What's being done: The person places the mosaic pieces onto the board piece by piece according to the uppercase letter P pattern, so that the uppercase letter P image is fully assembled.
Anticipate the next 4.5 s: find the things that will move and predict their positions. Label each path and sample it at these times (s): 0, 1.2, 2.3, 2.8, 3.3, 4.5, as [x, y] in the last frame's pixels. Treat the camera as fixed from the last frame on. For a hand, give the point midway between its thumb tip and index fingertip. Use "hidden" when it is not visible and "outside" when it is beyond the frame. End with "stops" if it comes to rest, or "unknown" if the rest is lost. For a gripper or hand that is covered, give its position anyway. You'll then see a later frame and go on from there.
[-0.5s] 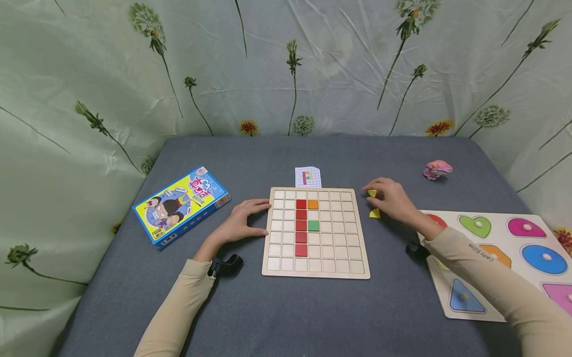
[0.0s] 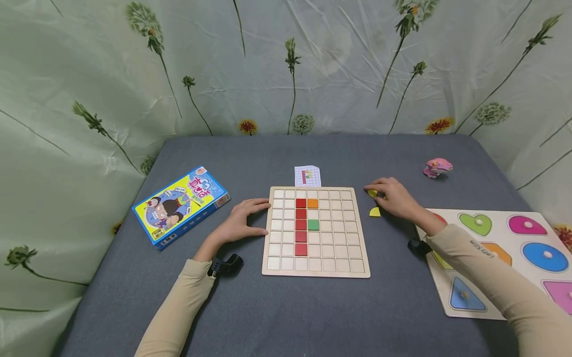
yellow quarter-circle tile: [372, 192] [371, 197] [354, 200] [342, 201] [331, 201] [324, 203]
right hand: [370, 192] [370, 199] [351, 202] [339, 204] [327, 205] [322, 205]

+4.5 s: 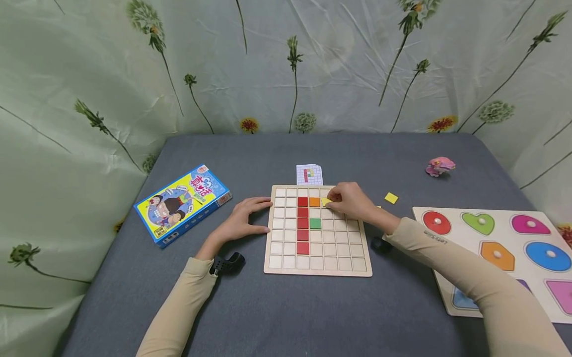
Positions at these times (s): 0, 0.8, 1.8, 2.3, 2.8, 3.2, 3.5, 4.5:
right hand: [324, 204] [335, 201] [366, 197] [380, 197] [388, 196] [390, 198] [391, 198] [383, 200]

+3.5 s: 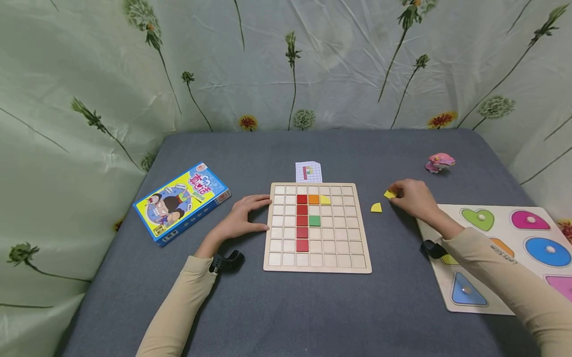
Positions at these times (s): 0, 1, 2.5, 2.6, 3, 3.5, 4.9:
yellow square tile: [390, 194] [381, 196] [358, 202] [356, 203] [346, 204] [336, 207] [326, 210]
right hand: [390, 195] [382, 197] [356, 203] [355, 203] [345, 206] [334, 208] [327, 210]

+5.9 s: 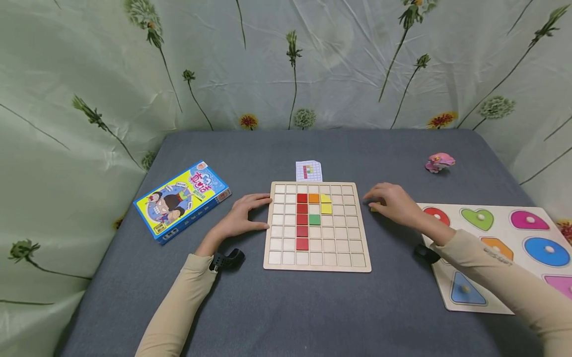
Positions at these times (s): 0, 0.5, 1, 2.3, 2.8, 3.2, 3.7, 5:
yellow quarter-circle tile: [377, 207] [376, 208] [378, 212] [369, 212] [360, 212] [349, 214] [339, 217] hidden
right hand: [365, 203] [374, 207] [374, 212] [366, 213] [356, 214] [346, 216] [336, 219] unknown

